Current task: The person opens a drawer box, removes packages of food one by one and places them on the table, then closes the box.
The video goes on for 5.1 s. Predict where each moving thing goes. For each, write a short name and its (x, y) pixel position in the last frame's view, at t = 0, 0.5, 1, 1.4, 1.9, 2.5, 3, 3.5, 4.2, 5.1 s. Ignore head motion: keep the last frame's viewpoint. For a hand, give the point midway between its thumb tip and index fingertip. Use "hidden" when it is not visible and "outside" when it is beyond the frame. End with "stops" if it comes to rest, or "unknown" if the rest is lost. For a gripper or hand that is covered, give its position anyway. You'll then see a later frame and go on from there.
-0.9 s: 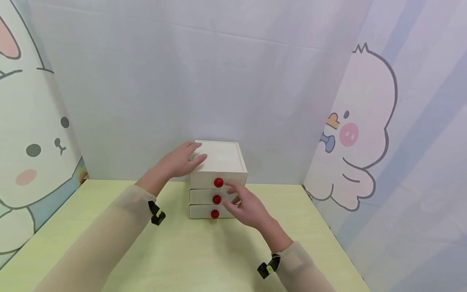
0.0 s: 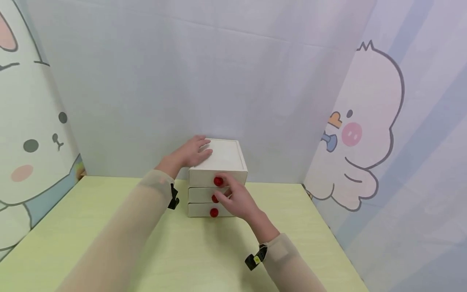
right hand: (214, 186) (213, 184) (213, 184) (212, 184) (212, 185) (213, 187) (214, 190) (214, 193) (214, 195) (213, 200)

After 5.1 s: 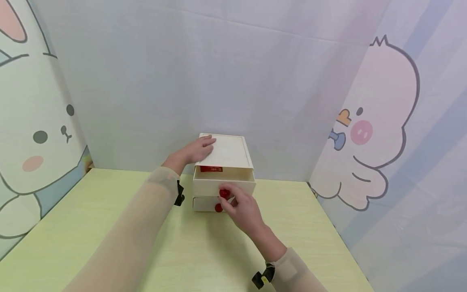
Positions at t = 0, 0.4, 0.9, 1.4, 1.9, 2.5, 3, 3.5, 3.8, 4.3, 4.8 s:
white top drawer with red knob: (224, 183) (225, 185) (225, 187) (225, 188) (225, 190) (225, 192) (225, 193) (225, 195) (226, 196) stops
right hand: (218, 197) (219, 199) (219, 202) (220, 206) (220, 210) (220, 214) (220, 219) (220, 225) (221, 227) (220, 231) (220, 234)

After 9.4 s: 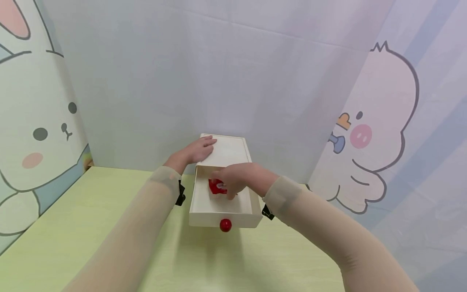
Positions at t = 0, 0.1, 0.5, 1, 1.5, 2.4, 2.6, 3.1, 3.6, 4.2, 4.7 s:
red food packet: (218, 186) (219, 186) (220, 182) (225, 182) (232, 178) (269, 158) (276, 158) (273, 169) (270, 187) (267, 204) (264, 211)
right hand: (222, 193) (224, 193) (224, 187) (227, 185) (236, 180) (270, 160) (278, 160) (279, 174) (274, 189) (267, 210) (265, 221)

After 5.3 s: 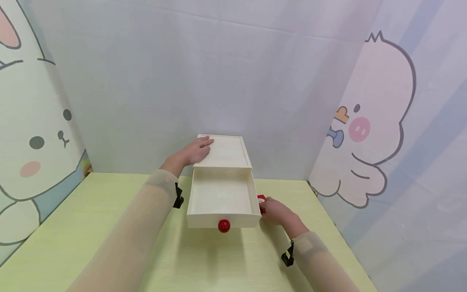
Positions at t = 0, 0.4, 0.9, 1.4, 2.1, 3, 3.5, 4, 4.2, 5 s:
red food packet: (262, 203) (260, 193) (259, 187) stops
right hand: (261, 217) (255, 210) (253, 197) (251, 193) (258, 192) (265, 189) (250, 204) (226, 234) (223, 236) (218, 229)

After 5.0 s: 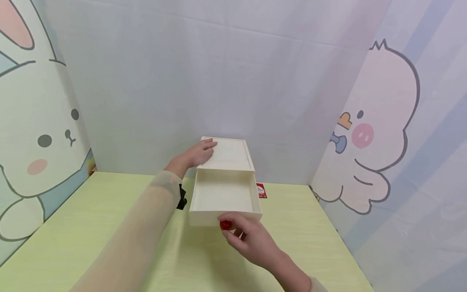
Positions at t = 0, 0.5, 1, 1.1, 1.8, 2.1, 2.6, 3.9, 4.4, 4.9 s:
white top drawer with red knob: (225, 200) (226, 196) (227, 193) (227, 192) (226, 189) (226, 187) (226, 184) (225, 178) stops
right hand: (221, 231) (221, 222) (221, 216) (221, 215) (220, 207) (220, 203) (221, 198) (220, 186) stops

